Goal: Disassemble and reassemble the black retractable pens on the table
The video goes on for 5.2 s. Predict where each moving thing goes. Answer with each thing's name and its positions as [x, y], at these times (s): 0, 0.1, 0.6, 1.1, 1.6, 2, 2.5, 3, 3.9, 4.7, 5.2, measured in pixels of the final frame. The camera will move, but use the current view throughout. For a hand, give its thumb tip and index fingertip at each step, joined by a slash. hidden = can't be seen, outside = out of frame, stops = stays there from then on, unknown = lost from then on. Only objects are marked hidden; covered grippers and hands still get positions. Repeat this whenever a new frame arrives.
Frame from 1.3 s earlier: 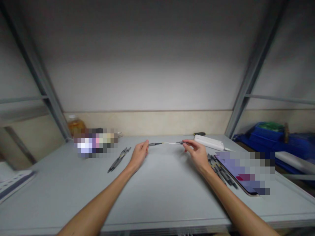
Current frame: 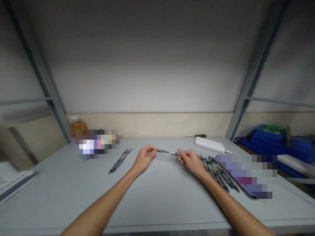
black retractable pen: [167, 152] [167, 152] [167, 152] [167, 152] [167, 152] [167, 151] [167, 154] [169, 153] [170, 154] [182, 156] [185, 153]
left hand: [158, 150]/[157, 153] [158, 150]/[157, 151] [158, 150]/[156, 150] [158, 150]/[156, 150] [158, 149]/[156, 151] [158, 150]/[156, 151] [159, 151]/[157, 153] [160, 150]/[158, 154] [163, 155]/[164, 157] [160, 156]/[161, 159] [158, 158]/[160, 161]
right hand: [178, 149]/[180, 162] [178, 148]/[179, 163] [178, 149]/[177, 162] [177, 151]/[175, 156] [175, 156]/[173, 150] [175, 155]/[173, 153] [174, 156]/[174, 160] [175, 153]/[176, 160] [177, 152]/[177, 157] [185, 132]/[187, 139] [187, 128]/[188, 138]

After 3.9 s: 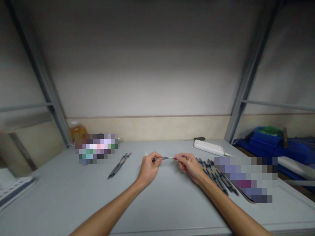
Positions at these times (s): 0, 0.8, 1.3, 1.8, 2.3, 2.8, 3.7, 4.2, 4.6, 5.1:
black retractable pen: [168, 158] [180, 159] [182, 156] [182, 159] [184, 164] [199, 176] [200, 172] stops
black retractable pen: [118, 166] [118, 166] [118, 166] [118, 166] [118, 166] [118, 166] [118, 166] [118, 170] [130, 169] [146, 167]
left hand: [161, 159]/[162, 161] [158, 160]/[159, 163] [157, 162]/[159, 165] [157, 163]/[158, 166] [157, 163]/[159, 165] [157, 164]/[159, 166] [137, 157]/[139, 153] [131, 157]/[136, 153] [135, 156]/[139, 156] [141, 155]/[141, 156]
right hand: [175, 155]/[175, 161] [182, 135]/[185, 142] [184, 131]/[186, 141] [181, 135]/[185, 142] [176, 150]/[175, 152] [193, 159]/[195, 162] [185, 160]/[185, 158] [173, 164]/[171, 162] [174, 166]/[172, 166] [174, 166]/[171, 166]

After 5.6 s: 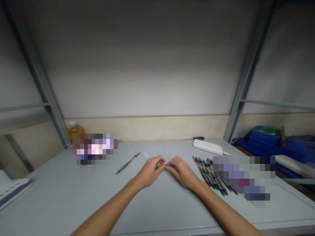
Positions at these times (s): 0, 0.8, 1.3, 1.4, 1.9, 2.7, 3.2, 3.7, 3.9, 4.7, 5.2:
black retractable pen: [163, 165] [169, 166] [166, 169] [167, 167] [168, 166] [164, 161] [163, 158] [162, 156] [163, 156] stops
left hand: [166, 166]/[166, 165] [161, 167]/[164, 167] [162, 170]/[162, 170] [167, 169]/[165, 167] [166, 165]/[166, 167] [159, 160]/[161, 163] [157, 155]/[157, 161] [154, 150]/[152, 155] [152, 149]/[151, 158] [155, 153]/[154, 154] [155, 153]/[153, 151]
right hand: [167, 166]/[167, 169] [170, 167]/[172, 170] [170, 165]/[170, 168] [171, 165]/[172, 167] [172, 163]/[173, 167] [167, 164]/[171, 164] [169, 162]/[171, 161] [172, 158]/[171, 162] [172, 160]/[171, 157] [173, 158]/[174, 154] [173, 158]/[174, 155]

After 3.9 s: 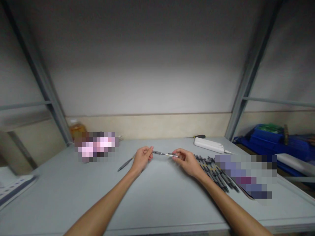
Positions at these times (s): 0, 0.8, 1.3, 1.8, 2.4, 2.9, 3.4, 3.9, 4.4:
black retractable pen: [164, 154] [166, 153] [166, 152] [165, 149] [155, 147] [155, 148] [156, 149] [165, 153] [167, 155]
left hand: [154, 147]/[152, 156] [156, 151]/[155, 152] [156, 151]/[154, 149] [152, 146]/[150, 152] [150, 146]/[148, 149] [151, 146]/[149, 149] [151, 147]/[150, 150] [157, 151]/[155, 154] [158, 154]/[156, 154]
right hand: [173, 158]/[172, 155] [174, 156]/[175, 152] [175, 156]/[175, 153] [177, 151]/[178, 150] [182, 147]/[182, 146] [181, 148]/[181, 147] [180, 149]/[180, 147] [177, 153]/[175, 152] [176, 153]/[180, 161]

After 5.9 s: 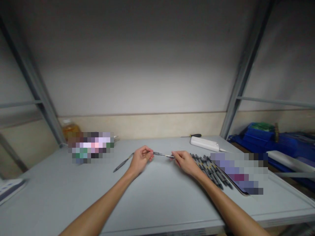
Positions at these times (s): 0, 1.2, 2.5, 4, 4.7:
black retractable pen: [163, 155] [165, 154] [174, 159] [180, 154] [188, 164]
left hand: [154, 152]/[152, 153] [158, 157]/[157, 157] [165, 161]/[166, 163] [156, 157]/[154, 163] [156, 157]/[154, 164]
right hand: [172, 151]/[172, 163] [174, 148]/[172, 154] [179, 139]/[177, 144] [178, 134]/[180, 143] [178, 152]/[180, 155]

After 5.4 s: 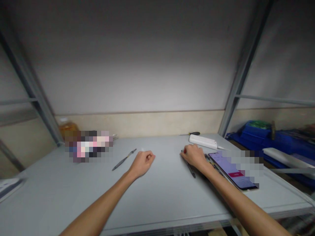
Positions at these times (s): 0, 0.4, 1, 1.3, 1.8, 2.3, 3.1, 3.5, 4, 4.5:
black retractable pen: [125, 159] [125, 159] [125, 159] [123, 160] [148, 158] [161, 155] [160, 162] [163, 158] stops
left hand: [155, 156]/[153, 162] [155, 156]/[153, 163] [147, 153]/[147, 152] [135, 154]/[132, 151] [155, 159]/[157, 160] [154, 156]/[155, 155] [156, 163]/[154, 165] [161, 161]/[159, 163] [159, 159]/[160, 159] [158, 154]/[158, 156]
right hand: [183, 152]/[185, 154] [189, 152]/[189, 153] [189, 154]/[188, 150] [176, 152]/[178, 151] [158, 159]/[157, 157] [169, 158]/[167, 158] [163, 158]/[165, 163] [166, 155]/[170, 160] [167, 155]/[171, 159] [168, 154]/[172, 158]

